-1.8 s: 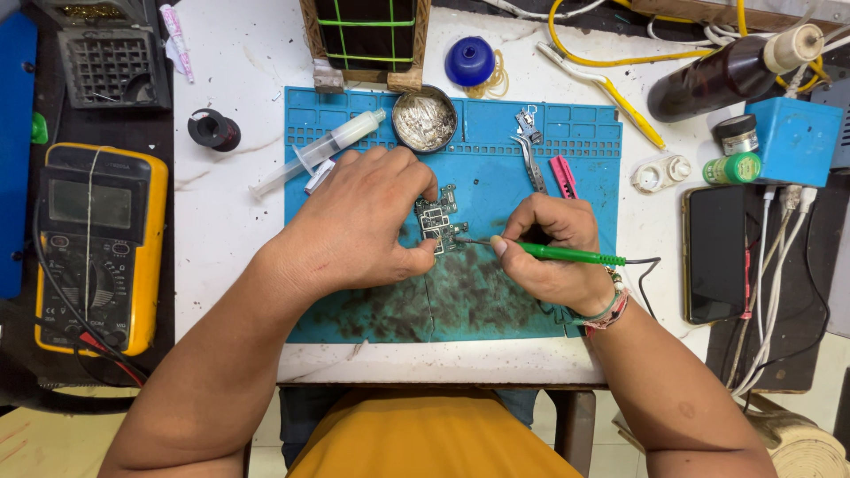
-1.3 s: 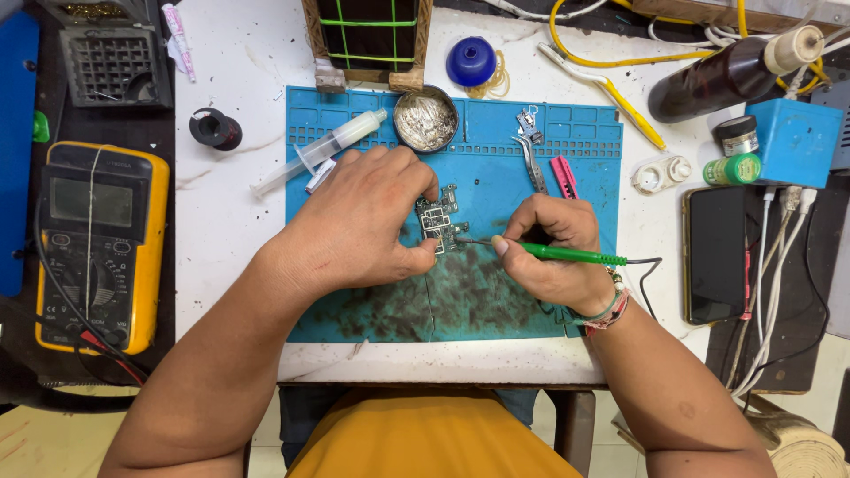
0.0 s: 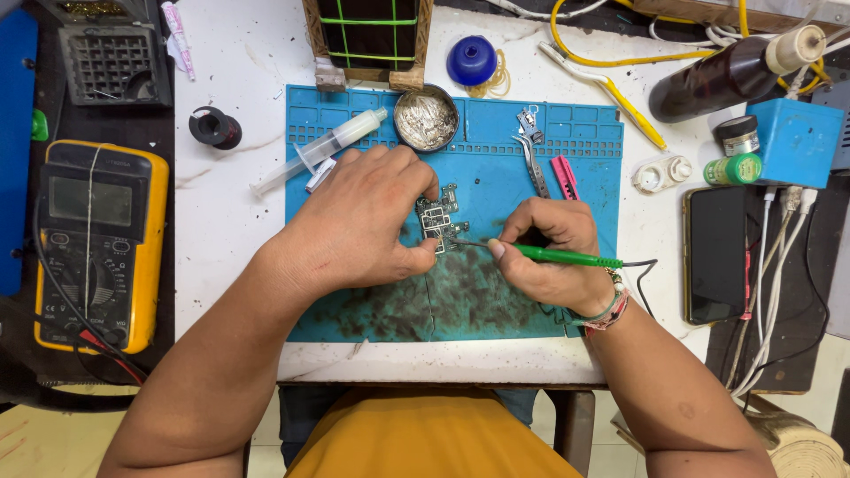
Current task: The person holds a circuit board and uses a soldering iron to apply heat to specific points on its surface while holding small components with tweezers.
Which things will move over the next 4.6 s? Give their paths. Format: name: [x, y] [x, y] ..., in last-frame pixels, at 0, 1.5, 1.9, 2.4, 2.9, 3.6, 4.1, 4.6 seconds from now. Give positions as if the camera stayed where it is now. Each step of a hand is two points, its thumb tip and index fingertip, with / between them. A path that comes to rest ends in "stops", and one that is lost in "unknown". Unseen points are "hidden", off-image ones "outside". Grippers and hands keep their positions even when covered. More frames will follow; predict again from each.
green soldering iron: [543, 254] [563, 234] [568, 215] [551, 239] [547, 239] [547, 239] [543, 243] [542, 243]
right hand: [498, 244]/[515, 244] [520, 223]/[531, 216] [526, 212]/[527, 197] [506, 238]/[511, 234] [503, 241]/[508, 236] stops

